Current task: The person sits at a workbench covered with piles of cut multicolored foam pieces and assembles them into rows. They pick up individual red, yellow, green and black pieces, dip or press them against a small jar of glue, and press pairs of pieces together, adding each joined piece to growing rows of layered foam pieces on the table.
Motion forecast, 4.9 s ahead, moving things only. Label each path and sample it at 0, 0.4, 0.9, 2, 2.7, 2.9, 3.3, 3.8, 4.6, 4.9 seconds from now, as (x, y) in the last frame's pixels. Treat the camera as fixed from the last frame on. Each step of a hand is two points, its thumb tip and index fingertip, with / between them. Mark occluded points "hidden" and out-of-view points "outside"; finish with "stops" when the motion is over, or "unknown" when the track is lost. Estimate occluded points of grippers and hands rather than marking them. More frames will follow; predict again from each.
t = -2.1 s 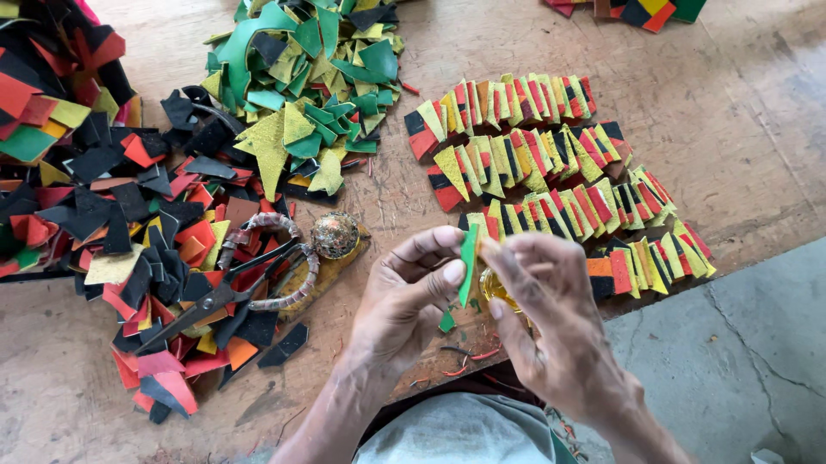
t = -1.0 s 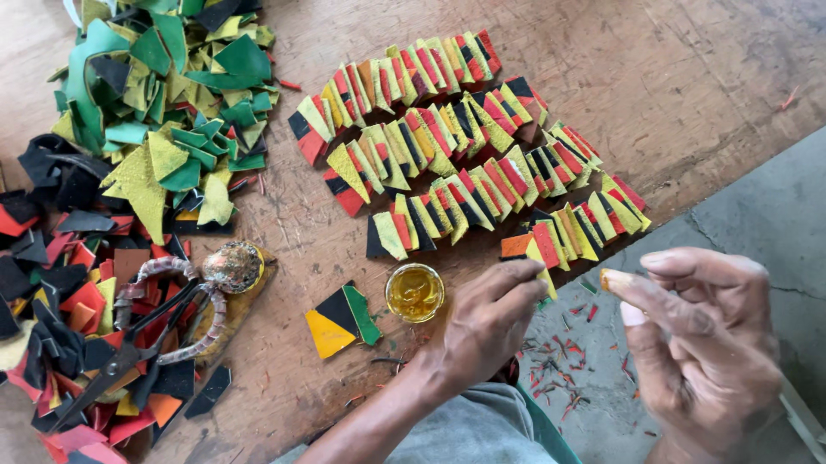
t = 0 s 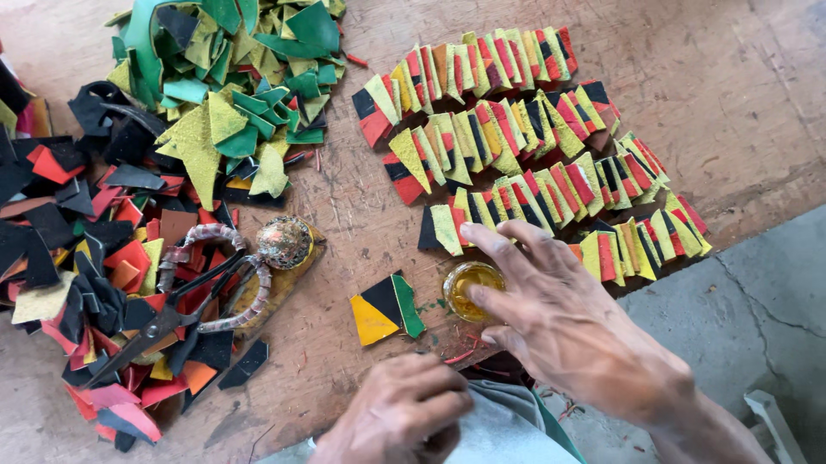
yellow and black foam piece: (377, 312) (384, 307) (337, 274) (404, 286) (419, 299) (442, 373) (588, 351) (578, 253) stops
left hand: (451, 425)/(467, 406) (392, 321)/(377, 283) (359, 283)/(348, 264) (409, 294)/(409, 244) (425, 314)/(430, 257) (455, 371)/(460, 304) (555, 360)/(587, 352) (547, 293)/(573, 272) (468, 415)/(469, 411) (404, 334)/(412, 311)
right hand: (485, 335)/(465, 290) (513, 321)/(486, 293) (551, 354)/(569, 304) (458, 345)/(425, 324) (489, 287)/(454, 243) (550, 259)/(539, 203) (705, 308)/(760, 271) (675, 307)/(719, 258) (502, 351)/(482, 293) (501, 319)/(492, 289)

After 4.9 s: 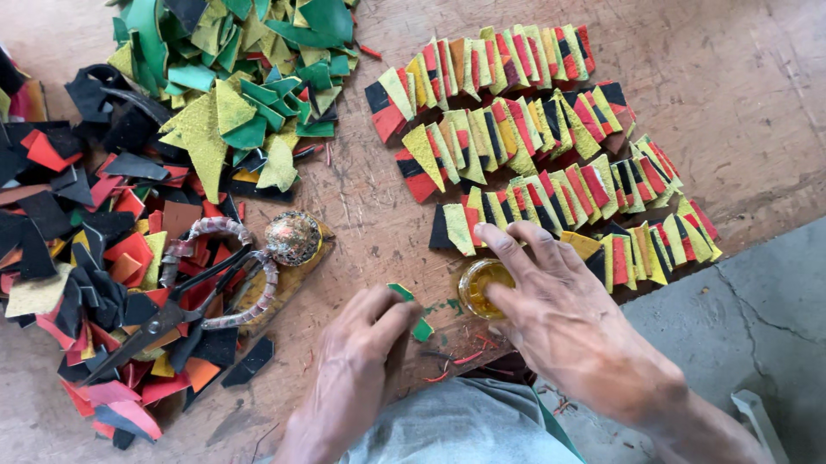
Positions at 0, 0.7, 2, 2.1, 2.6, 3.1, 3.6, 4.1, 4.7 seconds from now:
narrow green foam strip with yellow back: (412, 312) (402, 295) (433, 259) (431, 257) (450, 260) (458, 271) (603, 450) (581, 288) (569, 263)
left hand: (409, 334)/(417, 312) (399, 307)/(400, 293) (422, 271)/(422, 225) (421, 269)/(419, 220) (439, 284)/(435, 222) (445, 291)/(446, 232) (539, 422)/(564, 419) (557, 315)/(580, 296) (535, 311)/(573, 272)
right hand: (507, 321)/(499, 290) (532, 345)/(523, 303) (463, 359)/(437, 329) (470, 353)/(446, 329) (488, 302)/(459, 281) (474, 308)/(464, 265) (680, 352)/(705, 343) (664, 332)/(681, 304) (641, 288)/(658, 239)

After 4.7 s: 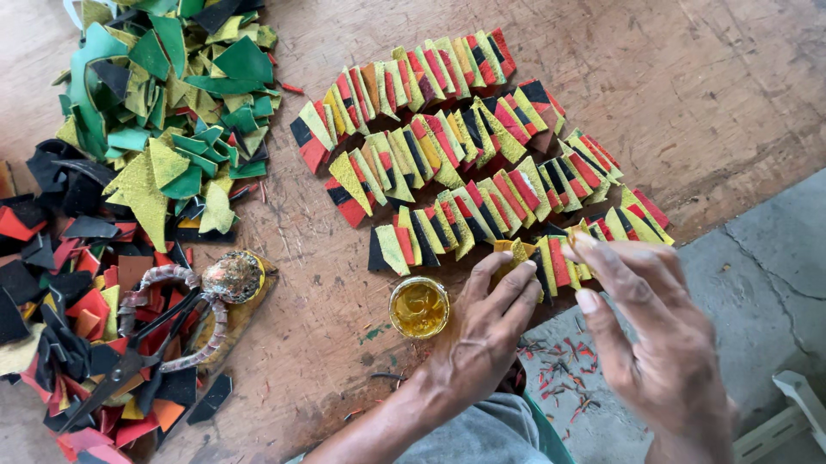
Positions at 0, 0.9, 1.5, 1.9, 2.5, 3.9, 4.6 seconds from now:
small glass glue jar: (419, 307) (419, 307) (414, 319) (353, 317) (326, 329) (368, 327) (366, 317)
glue-encrusted yellow jar lid: (235, 277) (235, 277) (235, 277) (246, 269) (335, 318) (358, 305) (373, 280)
left hand: (501, 319)/(533, 275) (506, 361)/(529, 300) (278, 296)/(225, 256) (255, 283)/(232, 250) (358, 360)/(265, 272) (381, 362)/(397, 298) (382, 357)/(387, 268)
right hand: (581, 289)/(583, 239) (544, 308)/(550, 245) (417, 352)/(431, 239) (364, 356)/(360, 242) (344, 362)/(336, 242) (349, 330)/(317, 241) (358, 294)/(344, 201)

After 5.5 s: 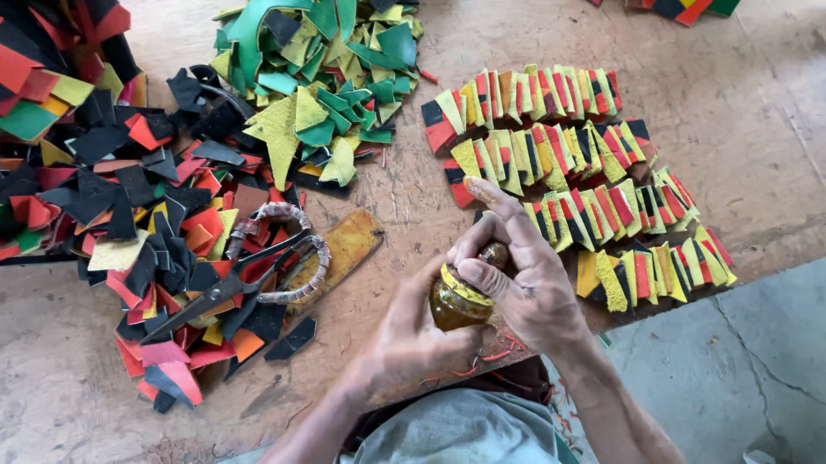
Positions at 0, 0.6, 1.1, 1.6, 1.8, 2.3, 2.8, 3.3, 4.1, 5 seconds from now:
small glass glue jar: (458, 303) (430, 298) (439, 294) (448, 302) (443, 287) (450, 304) (449, 287) (442, 276) (456, 302) (442, 360)
glue-encrusted yellow jar lid: (480, 269) (435, 270) (445, 266) (455, 269) (450, 260) (463, 272) (461, 258) (452, 245) (474, 278) (444, 328)
left hand: (486, 337)/(483, 272) (468, 314)/(452, 255) (489, 309)/(456, 237) (486, 330)/(469, 249) (492, 296)/(448, 230) (475, 330)/(479, 264) (487, 299)/(469, 250) (478, 282)/(452, 239) (480, 339)/(485, 291) (443, 410)/(483, 355)
right hand: (457, 265)/(472, 179) (434, 315)/(441, 242) (464, 328)/(451, 233) (450, 310)/(451, 239) (448, 320)/(454, 239) (454, 319)/(453, 246) (453, 301)/(469, 239) (450, 280)/(470, 236) (495, 342)/(513, 307) (501, 383)/(490, 316)

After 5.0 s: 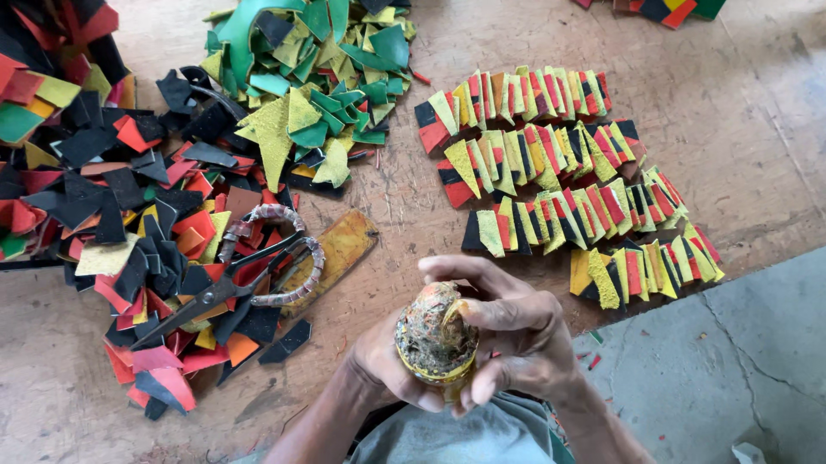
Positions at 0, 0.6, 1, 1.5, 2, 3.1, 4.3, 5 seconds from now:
small glass glue jar: (436, 361) (429, 365) (440, 348) (451, 323) (436, 286) (442, 307) (433, 292) (440, 305)
glue-encrusted yellow jar lid: (438, 329) (434, 336) (472, 348) (464, 301) (443, 254) (450, 288) (442, 268) (454, 288)
left hand: (437, 411)/(477, 355) (427, 404)/(471, 355) (444, 388)/(467, 344) (445, 335)/(442, 291) (452, 304)/(438, 242) (464, 327)/(453, 256) (465, 294)/(421, 246) (453, 319)/(431, 265)
right hand: (495, 382)/(483, 315) (467, 381)/(454, 316) (499, 374)/(487, 324) (516, 341)/(494, 313) (488, 308)/(459, 267) (496, 292)/(484, 291) (463, 351)/(456, 316) (476, 300)/(484, 280)

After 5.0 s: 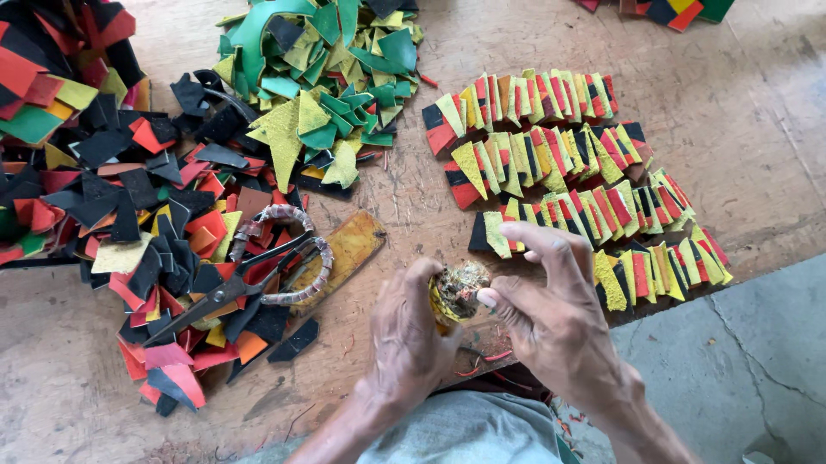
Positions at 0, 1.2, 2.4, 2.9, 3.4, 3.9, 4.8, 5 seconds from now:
small glass glue jar: (447, 307) (370, 346) (393, 282) (452, 55) (453, 43) stops
glue-encrusted yellow jar lid: (461, 289) (365, 331) (401, 261) (460, 23) (460, 4) stops
left hand: (459, 321)/(438, 266) (387, 382)/(370, 309) (419, 281)/(390, 228) (480, 79)/outside (442, 102)/(412, 53) (446, 152)/(441, 195) (399, 230)/(394, 197) (382, 185)/(403, 170)
right hand: (482, 301)/(490, 282) (371, 342)/(416, 326) (459, 329)/(452, 273) (548, 213)/(562, 147) (514, 216)/(527, 135) (468, 261)/(443, 203) (432, 302)/(422, 263) (412, 316)/(408, 229)

